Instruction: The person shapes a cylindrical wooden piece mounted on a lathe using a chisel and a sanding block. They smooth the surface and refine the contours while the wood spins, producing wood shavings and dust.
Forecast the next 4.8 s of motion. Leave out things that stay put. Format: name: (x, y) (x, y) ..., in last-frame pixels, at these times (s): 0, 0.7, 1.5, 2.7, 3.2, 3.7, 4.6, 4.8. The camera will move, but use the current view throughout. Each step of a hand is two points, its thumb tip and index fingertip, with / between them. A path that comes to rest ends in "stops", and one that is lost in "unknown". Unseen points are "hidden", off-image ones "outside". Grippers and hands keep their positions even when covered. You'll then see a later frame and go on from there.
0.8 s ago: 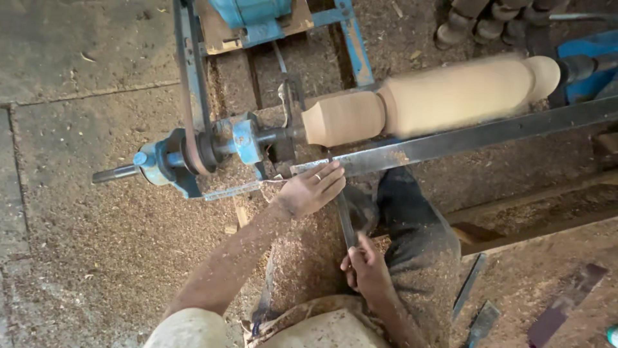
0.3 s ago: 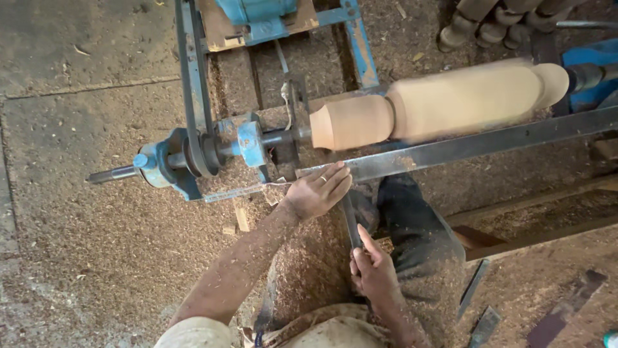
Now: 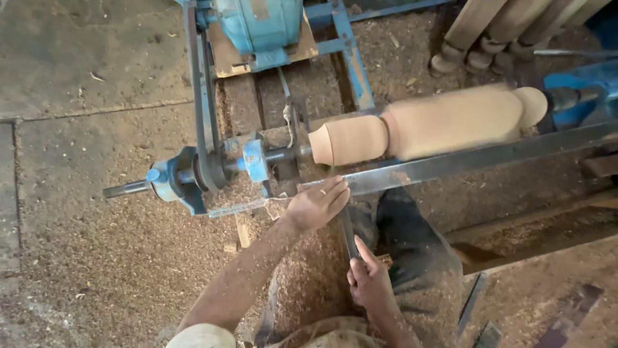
long flat steel chisel: (348, 230) (348, 227) (350, 230) (364, 222) (358, 226) (368, 224) (364, 223) (352, 227)
left hand: (335, 203)/(346, 190) (334, 205)/(345, 189) (335, 208)/(347, 191) (343, 202)/(355, 185) (342, 201)/(353, 185) (341, 201)/(352, 185) (345, 198)/(357, 182) (344, 200)/(359, 184)
right hand: (352, 261)/(355, 238) (353, 265)/(356, 235) (354, 261)/(356, 235) (373, 254)/(371, 229) (364, 254)/(363, 231) (377, 252)/(373, 227) (370, 253)/(369, 231) (352, 254)/(356, 234)

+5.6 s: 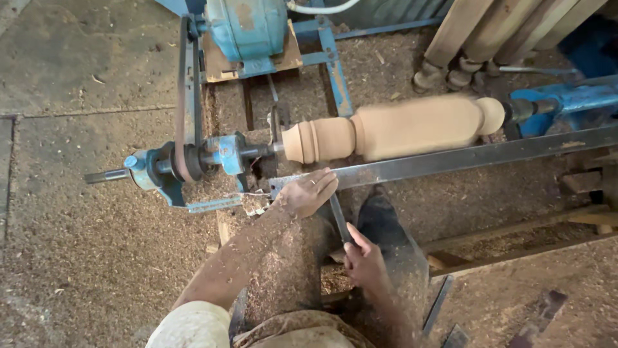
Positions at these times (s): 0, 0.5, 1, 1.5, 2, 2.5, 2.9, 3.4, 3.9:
long flat steel chisel: (339, 217) (338, 218) (333, 218) (343, 222) (354, 209) (339, 220) (346, 216) (349, 215) (354, 214)
left hand: (321, 197)/(335, 181) (325, 196)/(336, 180) (322, 195)/(333, 179) (324, 200)/(338, 183) (362, 244)/(355, 241) (328, 201)/(347, 187) (327, 200)/(345, 187) (325, 199)/(343, 185) (322, 193)/(342, 181)
right hand: (345, 245)/(345, 224) (340, 248)/(343, 227) (334, 248)/(336, 229) (346, 252)/(349, 230) (359, 258)/(367, 239) (339, 248)/(343, 230) (350, 246)/(352, 227) (356, 242)/(356, 222) (364, 236)/(363, 217)

